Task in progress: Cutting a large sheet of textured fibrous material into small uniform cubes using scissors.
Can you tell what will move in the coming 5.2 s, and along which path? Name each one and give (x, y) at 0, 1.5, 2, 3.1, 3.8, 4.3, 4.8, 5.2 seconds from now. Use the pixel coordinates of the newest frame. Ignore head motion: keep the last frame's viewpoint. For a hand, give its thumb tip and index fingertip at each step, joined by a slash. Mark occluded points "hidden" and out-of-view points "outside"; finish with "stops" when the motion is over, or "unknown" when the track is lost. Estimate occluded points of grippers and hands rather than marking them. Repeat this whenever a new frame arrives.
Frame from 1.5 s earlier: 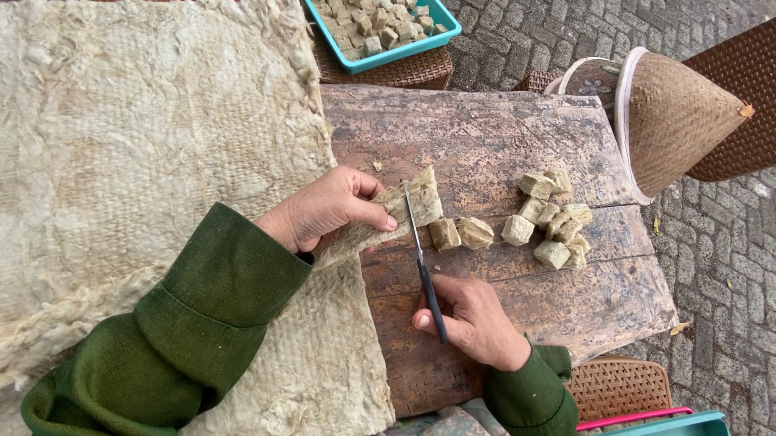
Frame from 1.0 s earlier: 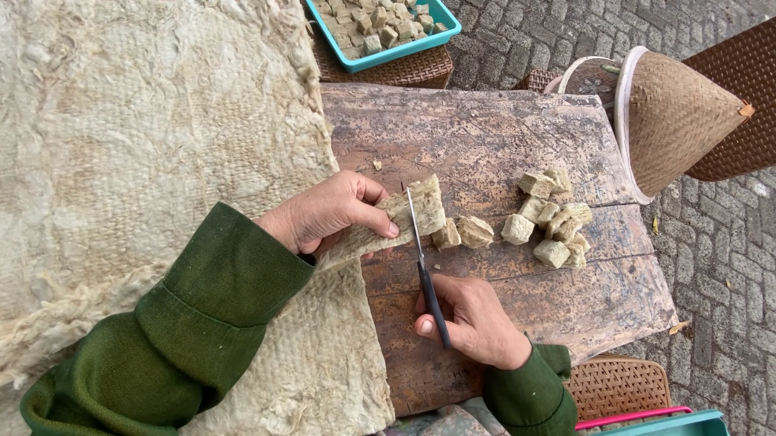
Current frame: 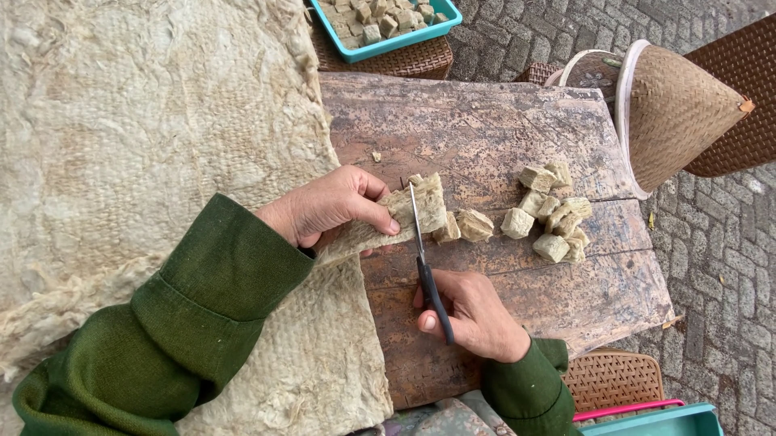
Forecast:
left hand: (393, 229)/(393, 224) (393, 233)/(391, 229) (392, 228)/(396, 225) (394, 235)/(396, 231) (394, 234)/(393, 230) (395, 236)/(395, 231) (394, 246)/(400, 240) (395, 238)/(401, 233)

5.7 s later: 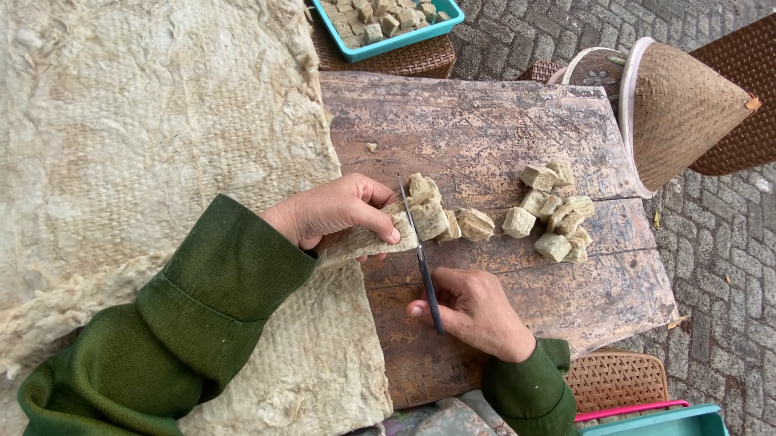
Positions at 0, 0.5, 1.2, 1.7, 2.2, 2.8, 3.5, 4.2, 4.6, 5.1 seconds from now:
black-handled scissors: (421, 252) (422, 251) (434, 248) (471, 221) (520, 212) (490, 156) (458, 207) (424, 239) stops
long strip of fibrous material: (361, 242) (362, 247) (364, 228) (315, 180) (339, 193) (339, 164) (342, 187) (353, 198) (359, 208) (361, 214)
small fibrous cube: (451, 225) (451, 225) (451, 225) (451, 225) (483, 205) (496, 224) (499, 246) stops
small layered fibrous cube: (475, 224) (475, 224) (475, 224) (475, 224) hidden hidden (523, 269) stops
small rough fibrous cube: (422, 189) (422, 189) (422, 189) (422, 189) (422, 189) (478, 184) (503, 188) stops
small fibrous cube: (429, 219) (424, 225) (424, 225) (435, 219) (463, 195) (484, 207) (504, 214) stops
left hand: (394, 239)/(403, 233) (395, 243)/(408, 234) (358, 251)/(391, 189) (348, 170)/(367, 136) (360, 178)/(365, 159) (354, 158)/(361, 131) (361, 165)/(366, 153) (377, 171)/(382, 148) (387, 185)/(390, 169) (392, 192)/(391, 191)
right hand: (408, 310)/(435, 301) (409, 306)/(433, 298) (426, 298)/(433, 296) (469, 257)/(411, 259) (495, 229)/(451, 222) (455, 143)/(434, 125) (476, 242)/(447, 267) (433, 292)/(424, 291) (432, 291)/(427, 289) (427, 297)/(429, 289)

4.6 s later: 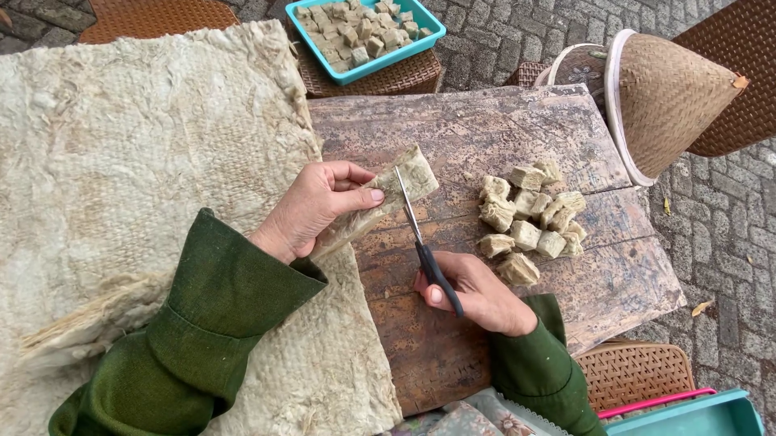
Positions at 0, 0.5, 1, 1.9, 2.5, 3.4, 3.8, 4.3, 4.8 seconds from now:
long strip of fibrous material: (355, 222) (356, 227) (353, 230) (356, 235) (359, 238) (358, 245) stops
left hand: (379, 198)/(381, 183) (384, 204)/(383, 203) (382, 208)/(380, 204) (388, 220)/(382, 216) (390, 224)/(385, 220) (389, 230)/(386, 226) stops
right hand: (428, 293)/(427, 293) (424, 300)/(429, 293) (415, 302)/(440, 297) (414, 303)/(436, 294) (415, 306)/(432, 290) (412, 310)/(432, 287) (408, 306)/(437, 287) (409, 310)/(431, 286) (407, 303)/(432, 284)

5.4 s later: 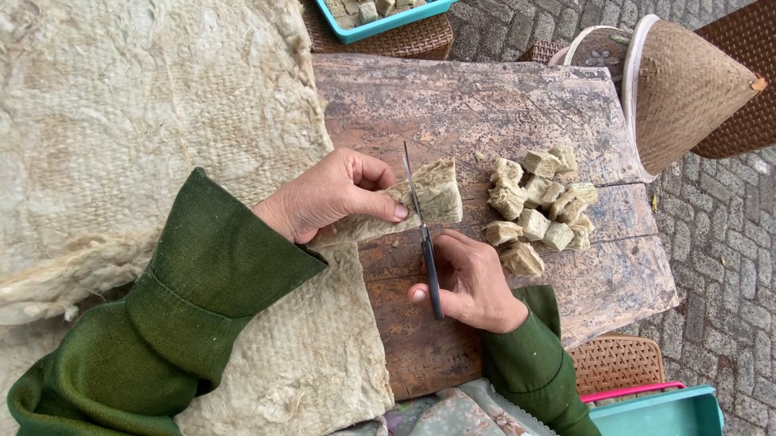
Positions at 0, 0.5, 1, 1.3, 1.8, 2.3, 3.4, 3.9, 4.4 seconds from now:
black-handled scissors: (424, 230) (425, 229) (425, 228) (424, 228) (426, 232) (423, 231) (425, 231) (425, 227) (441, 224)
long strip of fibrous material: (361, 228) (360, 228) (362, 228) (360, 228) (360, 231) (358, 231) (360, 233) (359, 234) (366, 183)
ragged fibrous cube: hidden hidden hidden hidden hidden hidden (436, 194) (426, 177) (426, 177)
left hand: (401, 215)/(390, 212) (399, 215)/(390, 209) (399, 216)/(390, 212) (399, 216)/(394, 212) (399, 220)/(394, 215) (398, 220)/(397, 214) (399, 223)/(394, 218) (398, 225)/(397, 218) (374, 209)/(380, 188)
right hand: (409, 297)/(428, 254) (409, 292)/(438, 267) (410, 294)/(437, 263) (409, 292)/(441, 270) (412, 296)/(442, 269) (411, 294)/(440, 267) (413, 293)/(438, 263) (416, 280)/(443, 273) (428, 279)/(442, 267)

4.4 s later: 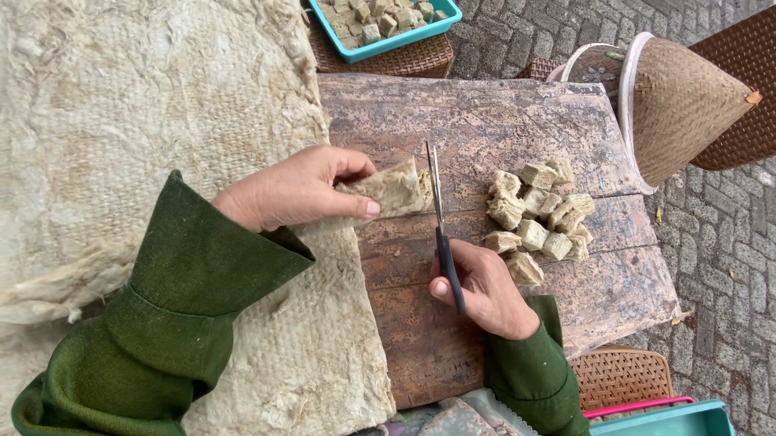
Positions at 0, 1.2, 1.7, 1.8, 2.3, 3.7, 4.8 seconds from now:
long strip of fibrous material: (369, 194) (361, 213) (362, 218) (360, 218) (363, 223) (364, 226) (364, 234)
left hand: (376, 219)/(382, 198) (393, 194)/(394, 194) (397, 204)/(401, 188) (398, 200)/(402, 186) (402, 206)/(401, 203) (400, 216)/(399, 214) (399, 225)/(400, 225)
right hand: (429, 286)/(443, 275) (428, 302)/(439, 288) (426, 304)/(436, 285) (425, 305)/(439, 284) (422, 305)/(433, 273) (418, 293)/(445, 279) (420, 302)/(438, 276)

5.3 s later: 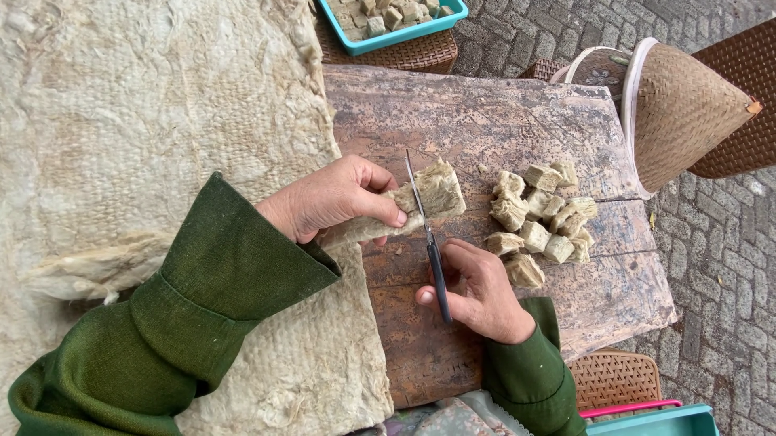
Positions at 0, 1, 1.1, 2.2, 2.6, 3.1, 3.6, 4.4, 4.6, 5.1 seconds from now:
black-handled scissors: (430, 235) (432, 235) (433, 233) (434, 243) (439, 268) (490, 232) (474, 236) (439, 250) (439, 251) (432, 255)
long strip of fibrous material: (365, 229) (366, 233) (367, 233) (363, 233) (365, 213) (364, 193) (372, 203) (372, 219) stops
ragged fibrous cube: hidden hidden hidden (448, 191) (448, 191) (560, 194) (536, 201) stops
squarish fibrous block: hidden hidden hidden (438, 197) (494, 231) stops
left hand: (401, 222)/(404, 221) (405, 225)/(407, 222) (403, 222)/(402, 216) (395, 226)/(388, 216) (396, 203)/(394, 198) (383, 184)/(392, 172) (401, 195)/(399, 175) (411, 198)/(411, 194) (411, 204)/(410, 200) (408, 210)/(406, 210)
right hand: (419, 299)/(439, 273) (421, 294)/(443, 274) (422, 291)/(444, 275) (429, 294)/(456, 305) (451, 297)/(447, 326) (507, 250)/(466, 286) (500, 266)/(456, 298) (445, 309)/(433, 299) (438, 310)/(436, 300) (423, 310)/(452, 307)

